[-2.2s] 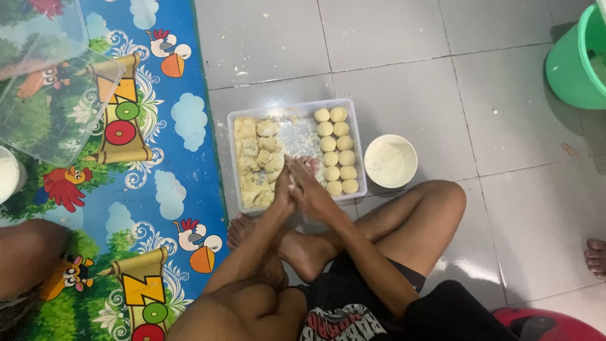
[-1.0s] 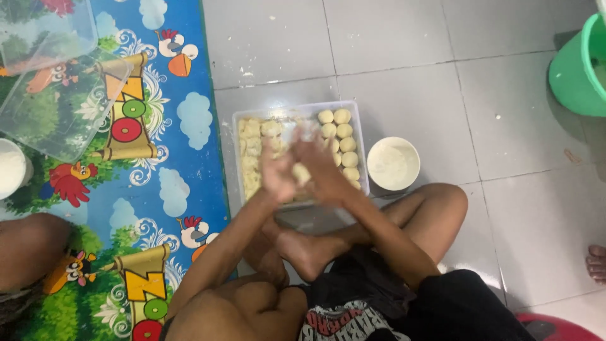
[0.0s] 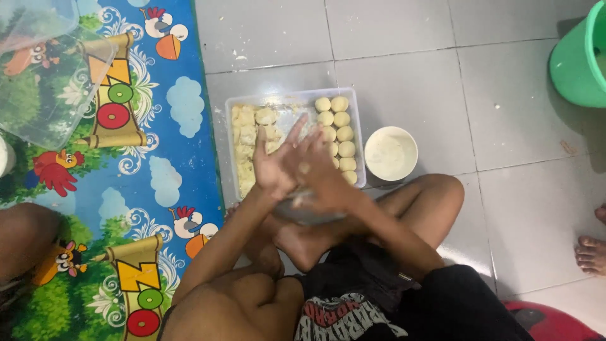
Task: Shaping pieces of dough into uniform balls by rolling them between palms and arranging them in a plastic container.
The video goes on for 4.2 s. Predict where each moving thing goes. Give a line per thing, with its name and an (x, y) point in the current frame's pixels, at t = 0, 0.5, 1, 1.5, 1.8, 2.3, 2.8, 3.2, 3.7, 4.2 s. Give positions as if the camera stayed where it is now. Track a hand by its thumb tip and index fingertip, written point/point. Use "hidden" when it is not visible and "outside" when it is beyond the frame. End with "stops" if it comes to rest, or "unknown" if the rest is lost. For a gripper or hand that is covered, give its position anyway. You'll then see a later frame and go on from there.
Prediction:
left hand: (270, 131)/(308, 125) (293, 131)/(318, 127) (283, 139)/(316, 138) (271, 188)/(281, 151) (275, 157)/(308, 134) (277, 141)/(313, 126) (271, 163)/(311, 140) (274, 148)/(312, 136) (284, 139)/(320, 133) (310, 150)/(328, 140)
right hand: (289, 212)/(276, 163) (296, 200)/(289, 143) (291, 220)/(273, 176) (287, 217)/(270, 165) (276, 247)/(253, 190) (300, 201)/(296, 144) (289, 245)/(263, 195) (296, 226)/(279, 176) (292, 200)/(283, 141) (289, 234)/(266, 187)

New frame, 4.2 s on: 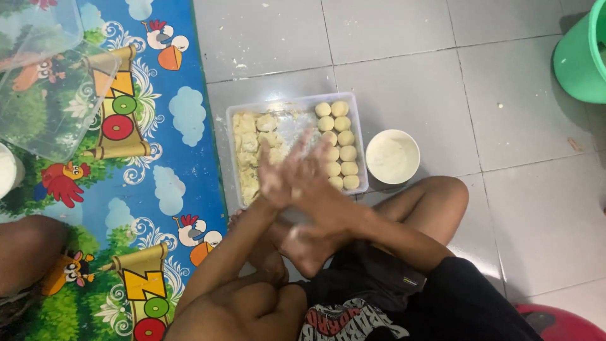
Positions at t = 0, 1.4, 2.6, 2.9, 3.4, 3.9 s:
smooth dough ball: hidden (304, 180) (304, 167) (302, 170) stops
left hand: (311, 152)/(329, 142) (259, 144)/(295, 133) (291, 144)/(320, 136) (291, 140)/(316, 141) (292, 144)/(312, 144) (301, 141)/(316, 153)
right hand: (291, 236)/(267, 189) (294, 199)/(279, 150) (299, 162)/(284, 120) (317, 177)/(305, 139) (301, 185)/(300, 153) (305, 188)/(301, 155)

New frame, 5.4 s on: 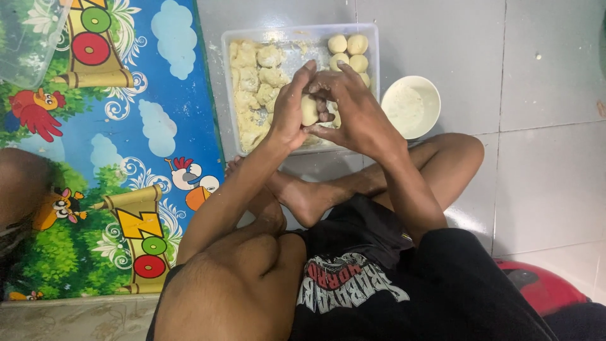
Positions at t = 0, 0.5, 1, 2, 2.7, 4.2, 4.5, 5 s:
smooth dough ball: (309, 110) (306, 107) (306, 113) (323, 132) stops
floury dough piece: hidden hidden hidden (301, 133) (301, 133) (329, 93) (312, 107) (310, 108)
rough dough lump: hidden hidden hidden (302, 112) (295, 113) (298, 55) stops
left hand: (307, 71)/(322, 66) (298, 73)/(320, 80) (294, 81)/(317, 92) (279, 108)/(283, 97) (277, 110)/(277, 94) (286, 88)/(278, 71) (314, 110)/(310, 98) (302, 110)/(301, 104)
right hand: (317, 131)/(315, 84) (302, 124)/(311, 95) (302, 133)/(298, 97) (328, 138)/(320, 126) (304, 121)/(295, 100) (329, 99)/(326, 81) (311, 114)/(307, 102) (314, 115)/(321, 103)

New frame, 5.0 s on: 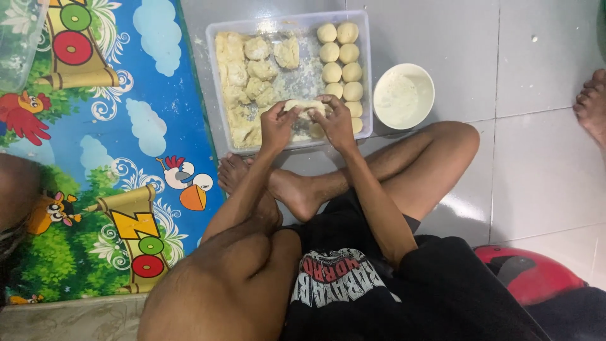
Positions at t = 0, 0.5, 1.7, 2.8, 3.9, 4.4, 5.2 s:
floury dough piece: (305, 106) (304, 99) (302, 93) (304, 91) (329, 66) (329, 82) (301, 89)
left hand: (297, 108)/(295, 102) (300, 101)/(294, 98) (296, 98)/(297, 83) (302, 98)/(292, 86) (299, 106)/(315, 24) (309, 97)/(312, 44) (298, 102)/(290, 87)
right hand: (309, 112)/(316, 100) (309, 97)/(315, 93) (309, 98)/(315, 87) (312, 95)/(314, 82) (328, 76)/(332, 49) (327, 96)/(335, 67) (304, 101)/(308, 82)

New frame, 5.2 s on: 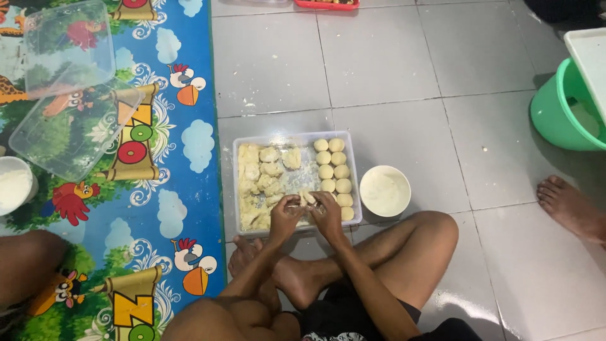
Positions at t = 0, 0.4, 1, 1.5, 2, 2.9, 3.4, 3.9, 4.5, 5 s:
floury dough piece: (307, 199) (308, 202) (309, 201) (309, 203) (304, 201) (305, 207) (304, 206) (302, 208) (349, 194) (374, 193)
right hand: (309, 208)/(311, 193) (307, 208)/(312, 194) (316, 206)/(315, 197) (312, 207)/(314, 198) (312, 209)/(308, 198) (308, 211)/(311, 207) (306, 213)/(304, 204) (303, 217)/(310, 203) (344, 201)/(351, 191) (369, 201)/(374, 190)

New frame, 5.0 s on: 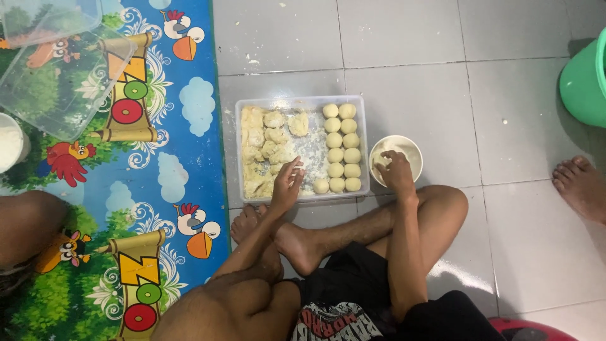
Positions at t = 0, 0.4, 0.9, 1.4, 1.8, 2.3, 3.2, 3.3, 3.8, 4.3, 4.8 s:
floury dough piece: (383, 159) (383, 161) (395, 155) (390, 162) (392, 162) (393, 162) (338, 171) (318, 176) (310, 172) (304, 171) (303, 164)
left hand: (301, 172)/(298, 157) (302, 173)/(302, 160) (300, 172)/(302, 161) (300, 172)/(302, 163) (299, 171)/(302, 162) (299, 172)/(303, 162) (308, 170)/(310, 159) (308, 171)/(310, 161) (305, 172)/(305, 165) (297, 168)/(296, 162) (297, 169)/(298, 167)
right hand: (377, 167)/(383, 156) (378, 168)/(383, 163) (392, 155)/(402, 148) (381, 165)/(393, 153) (384, 159)/(393, 159) (389, 161)/(391, 157) (337, 175)/(336, 162) (316, 180)/(316, 169) (310, 175)/(310, 166) (309, 173)/(312, 167) (308, 176)/(315, 157)

